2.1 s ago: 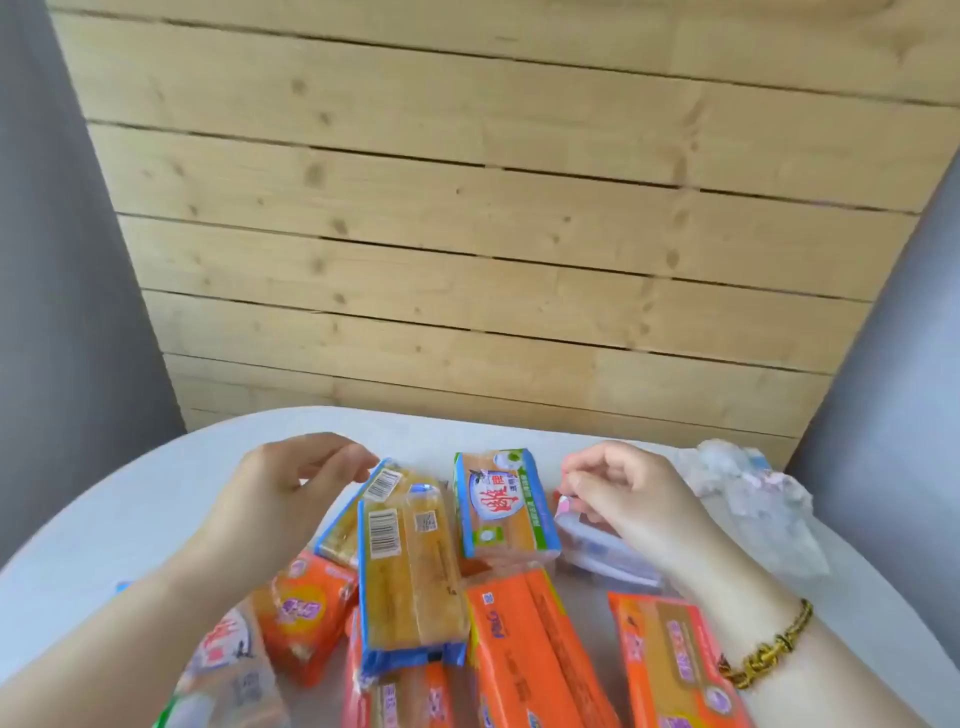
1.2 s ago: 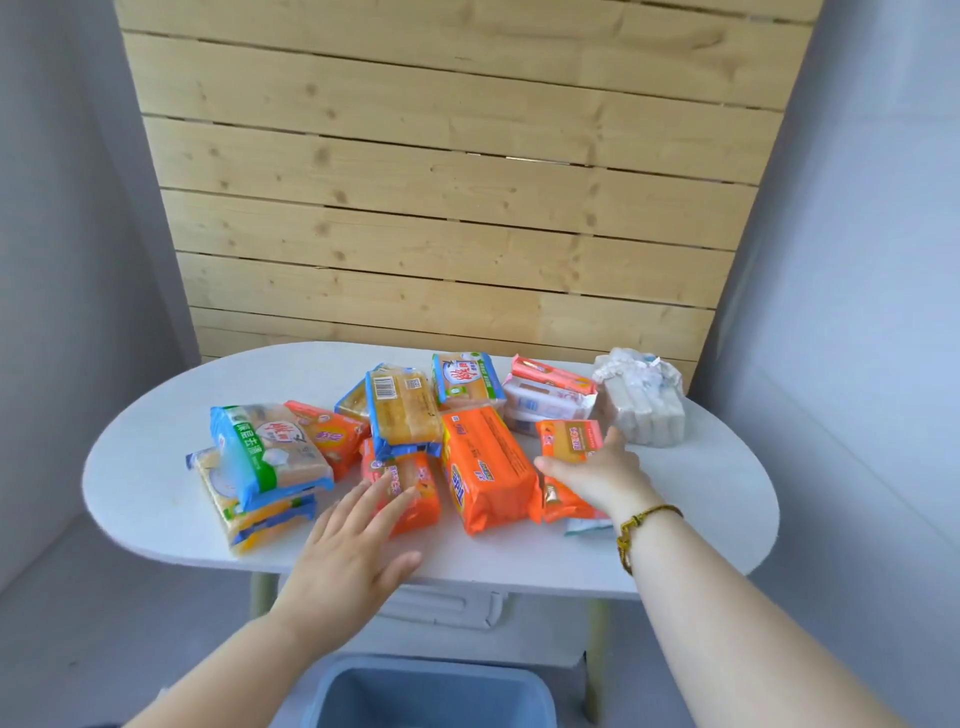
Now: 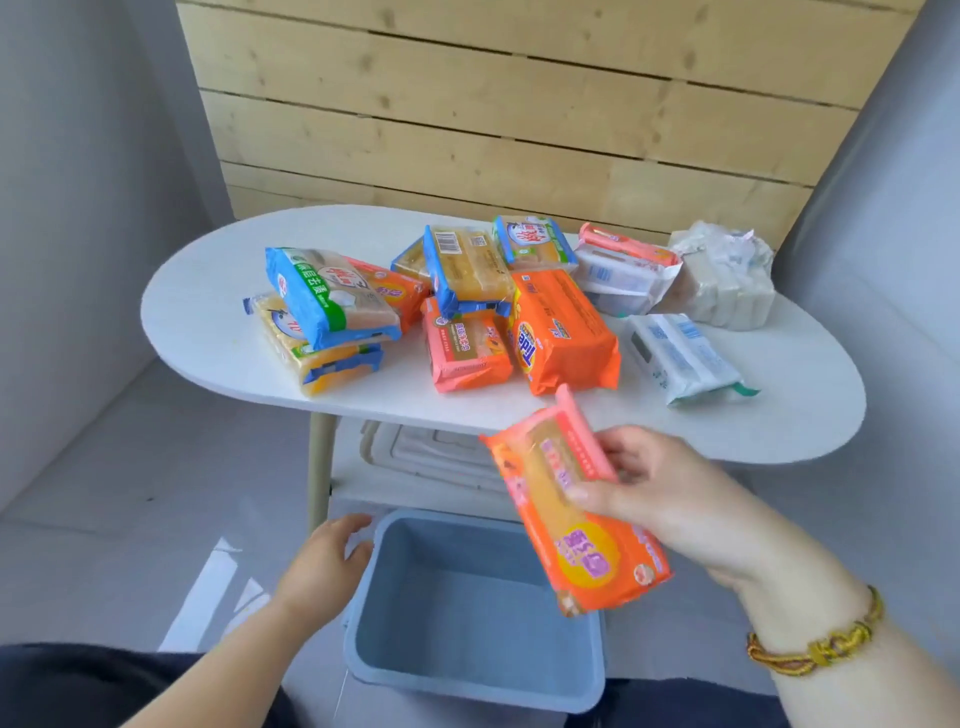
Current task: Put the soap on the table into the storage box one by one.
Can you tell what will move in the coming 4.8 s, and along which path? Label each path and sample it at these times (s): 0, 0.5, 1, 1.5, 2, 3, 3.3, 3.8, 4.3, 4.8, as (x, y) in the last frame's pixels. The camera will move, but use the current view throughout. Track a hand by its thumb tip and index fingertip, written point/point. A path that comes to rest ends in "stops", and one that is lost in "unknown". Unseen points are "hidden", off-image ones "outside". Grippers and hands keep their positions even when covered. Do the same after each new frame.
orange and pink wrapped soap bar: (576, 504) (464, 607) (434, 612) (432, 607) stops
white wrapped soap with green ends: (682, 357) (682, 357) (682, 357) (682, 357) (682, 357) (665, 369) (582, 543) (498, 591) (473, 609) (473, 609)
left hand: (368, 537)/(371, 513) (369, 605)/(362, 549) (389, 589)/(390, 533) (392, 582)/(390, 529) (391, 559)/(385, 522) (453, 500)/(441, 434) (420, 568)/(395, 516) (392, 569)/(379, 535) (399, 566)/(392, 534) (408, 569)/(388, 533)
right hand: (549, 495)/(558, 463) (456, 594)/(462, 592) (436, 601)/(443, 599) (449, 622)/(443, 608) (478, 534)/(472, 516) (642, 383)/(685, 340) (545, 570)/(611, 489) (483, 599)/(528, 552) (458, 634)/(491, 567) (459, 623)/(489, 562)

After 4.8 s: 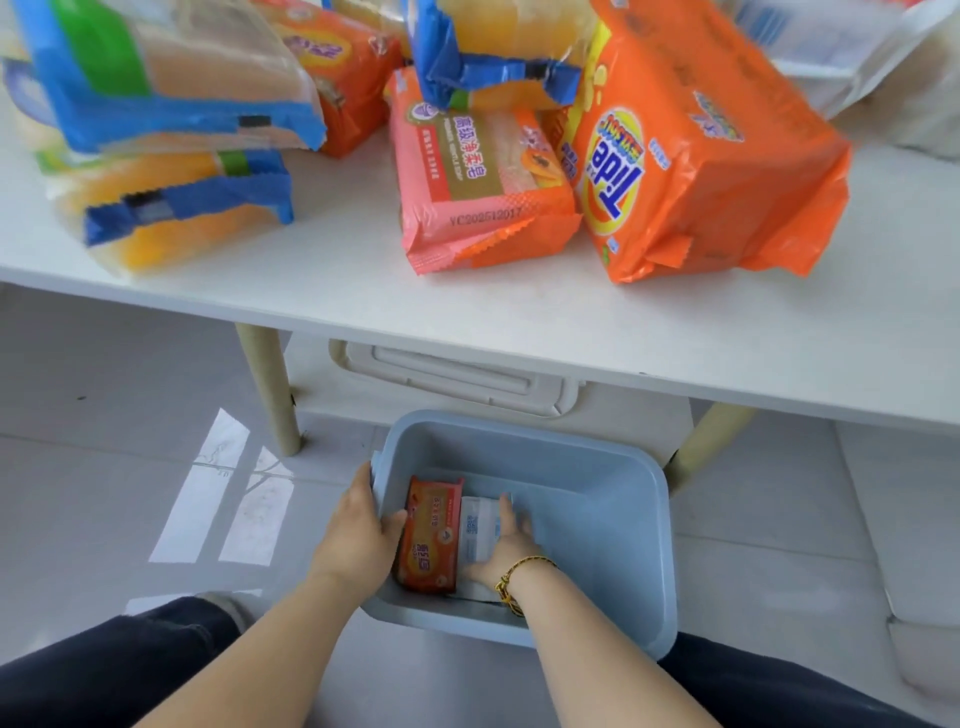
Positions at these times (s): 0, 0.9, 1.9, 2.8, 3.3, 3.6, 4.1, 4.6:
yellow soap with blue edges and barcode: (502, 45) (502, 45) outside (562, 563) (546, 541) (538, 549) (530, 552) (536, 558)
left hand: (396, 506)/(371, 458) (450, 412)/(395, 222) (280, 491)/(372, 319) (386, 517)/(370, 434) (397, 503)/(393, 440) (395, 500)/(396, 441) (392, 498)/(398, 444) (417, 470)/(409, 399)
right hand: (462, 561)/(502, 487) (658, 77)/outside (426, 23)/outside (540, 598)/(578, 483) (523, 561)/(569, 493) (525, 565)/(545, 523) (524, 588)/(534, 557) (580, 515)/(571, 457)

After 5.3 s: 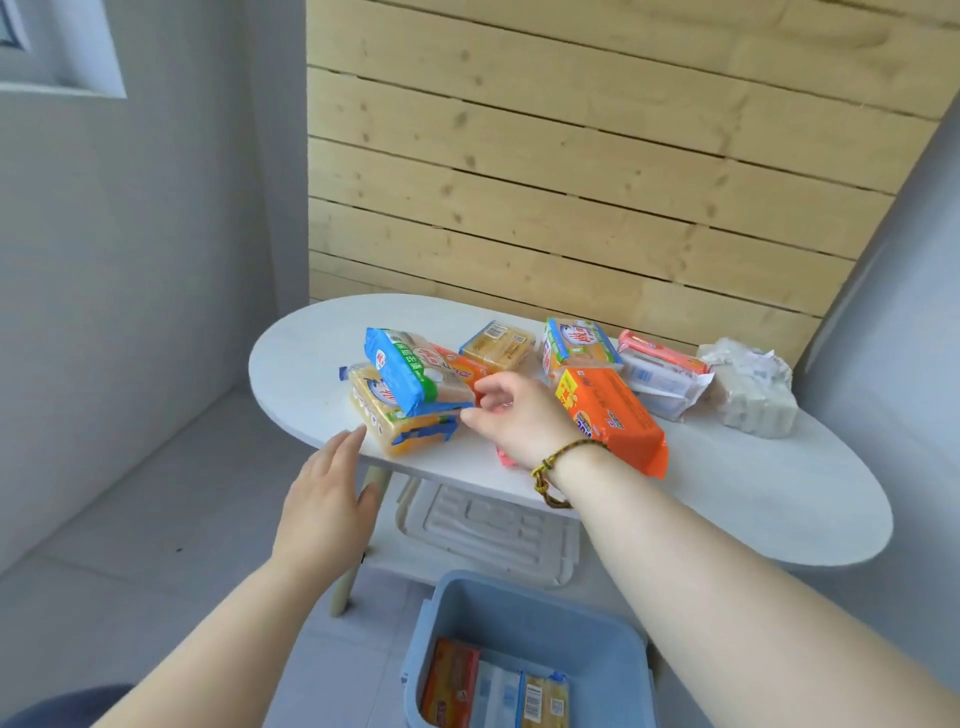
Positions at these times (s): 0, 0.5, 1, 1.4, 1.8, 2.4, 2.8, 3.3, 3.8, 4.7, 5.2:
pale soap in blue and green wrapper: (417, 371) (399, 359) (441, 344) (570, 521) (618, 625) (579, 682) (572, 680) outside outside (590, 727) (590, 727)
left hand: (367, 474)/(353, 415) (343, 465)/(335, 413) (357, 469)/(345, 416) (451, 584)/(460, 544) (479, 650)/(483, 608) outside/(490, 654) outside/(491, 665) (511, 726)/(494, 663) outside/(493, 664) (472, 606)/(476, 566) (330, 478)/(342, 414)
right hand: (455, 410)/(466, 383) (376, 393)/(426, 352) (418, 372)/(456, 327) (544, 564)/(553, 477) (603, 652)/(604, 612) (579, 719)/(590, 698) (566, 715)/(586, 647) (578, 715)/(571, 684) (537, 708)/(530, 658) (530, 595)/(519, 572) (404, 416)/(428, 373)

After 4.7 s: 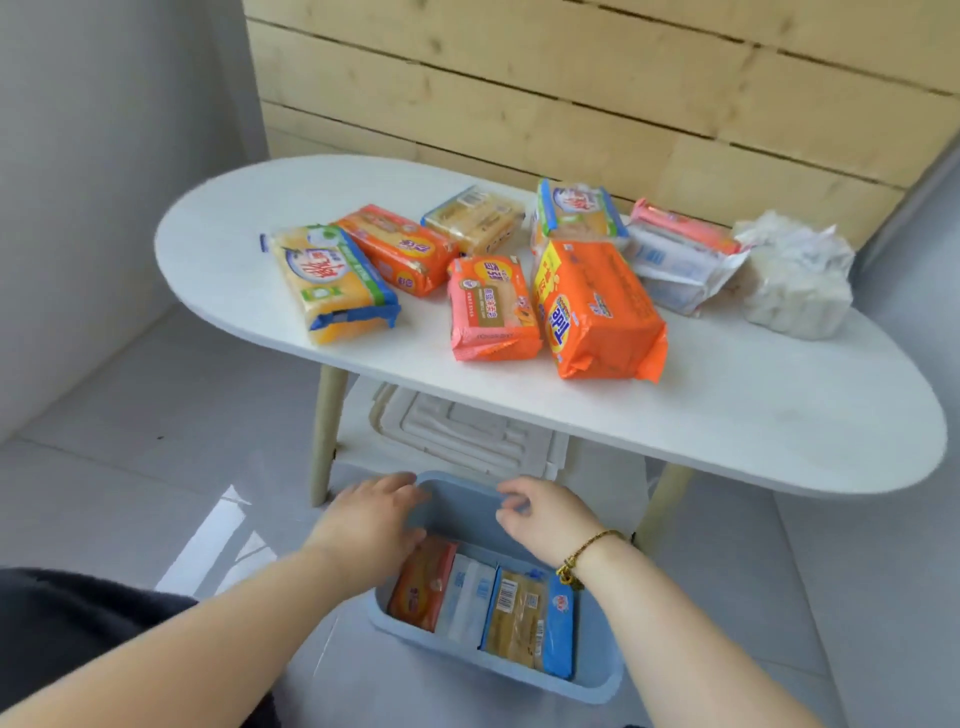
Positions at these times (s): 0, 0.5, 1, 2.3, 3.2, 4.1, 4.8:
yellow soap with blue-green printed label: (330, 279) (330, 279) (321, 275) (469, 577) (420, 580) stops
left hand: (427, 513)/(437, 471) (235, 369)/(250, 290) (227, 394)/(264, 297) (383, 573)/(375, 530) (385, 573)/(379, 527) (377, 472)/(394, 436) (308, 406)/(310, 302)
right hand: (492, 504)/(486, 479) (321, 293)/(361, 240) (305, 305)/(369, 243) (453, 590)/(495, 543) (430, 567)/(432, 529) (437, 441)/(417, 421) (375, 274)/(418, 212)

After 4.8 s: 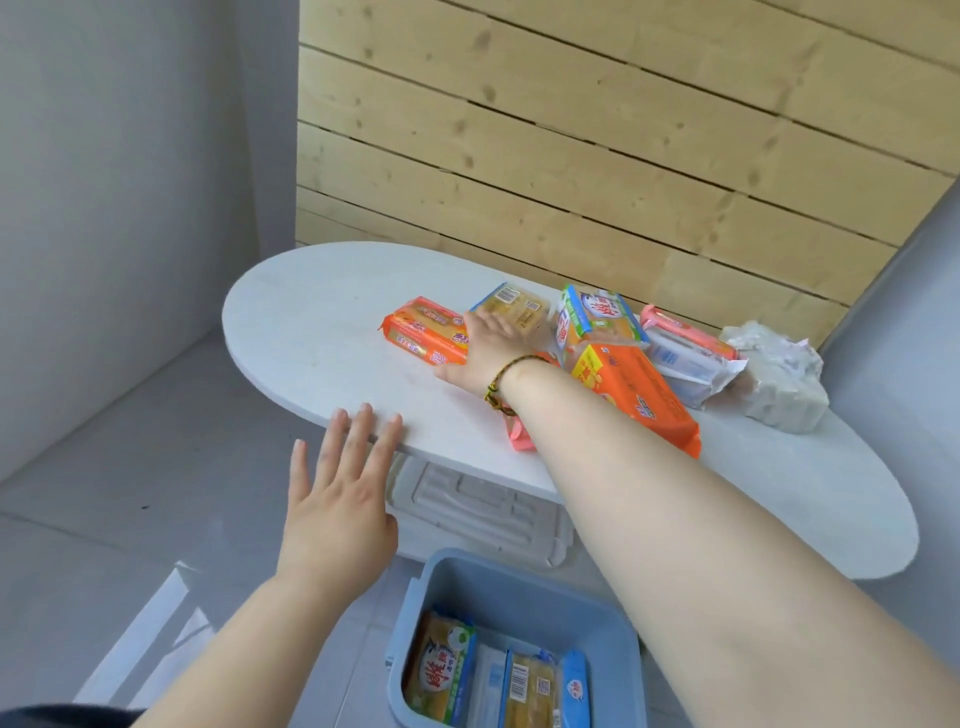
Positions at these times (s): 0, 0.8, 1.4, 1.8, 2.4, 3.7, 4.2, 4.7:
orange wrapped soap bar: (429, 332) (446, 329) (539, 691) (531, 678) (492, 678) stops
yellow soap with blue edges and barcode: (511, 309) (511, 309) (511, 309) (511, 309) (511, 309) (511, 309) (493, 313) (492, 314)
left hand: (370, 491)/(385, 393) (378, 517)/(381, 440) (406, 650)/(408, 572) (440, 720)/(424, 613) (440, 727)/(409, 609) (468, 511)/(450, 447) (420, 419)/(394, 366) (412, 434)/(399, 367)
right hand: (429, 363)/(464, 307) (423, 324)/(462, 281) (508, 697)/(505, 598) (506, 659)/(540, 600) (483, 680)/(497, 622) (527, 486)/(505, 466) (482, 314)/(528, 304) (472, 313)/(521, 296)

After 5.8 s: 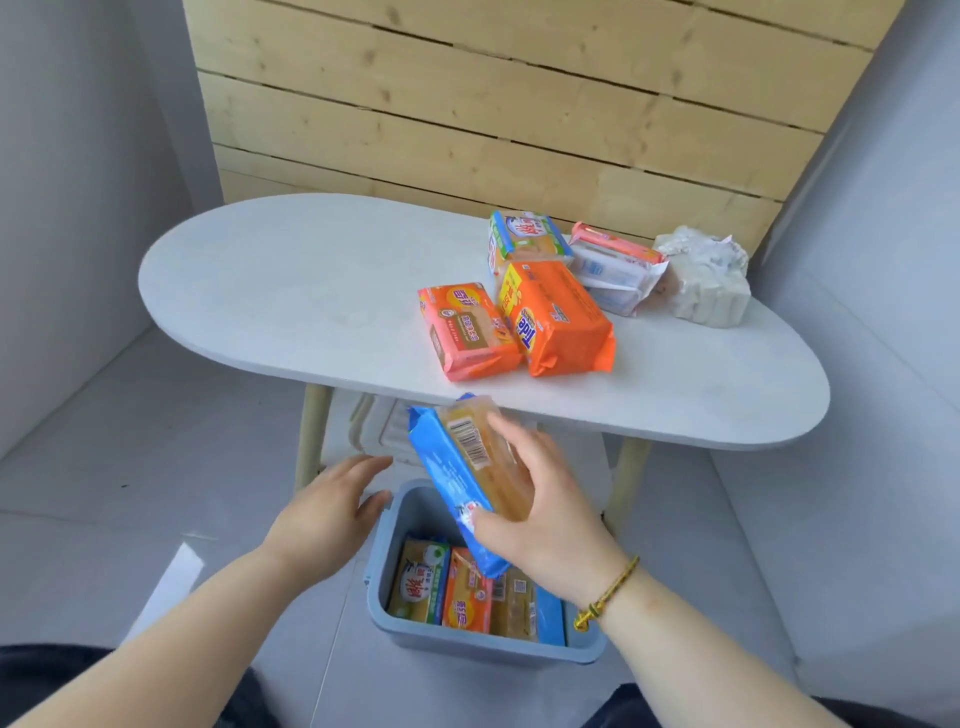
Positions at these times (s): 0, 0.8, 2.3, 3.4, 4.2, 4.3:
yellow soap with blue edges and barcode: (473, 473) (529, 586) (523, 576) stops
left hand: (389, 480)/(389, 443) (439, 614)/(414, 526) (443, 617)/(413, 524) (513, 409)/(506, 388) (465, 362)/(465, 298) (465, 351)/(469, 308)
right hand: (458, 512)/(474, 410) (505, 598)/(535, 548) (430, 580)/(439, 534) (599, 401)/(580, 396) (454, 318)/(481, 305) (455, 315)/(479, 306)

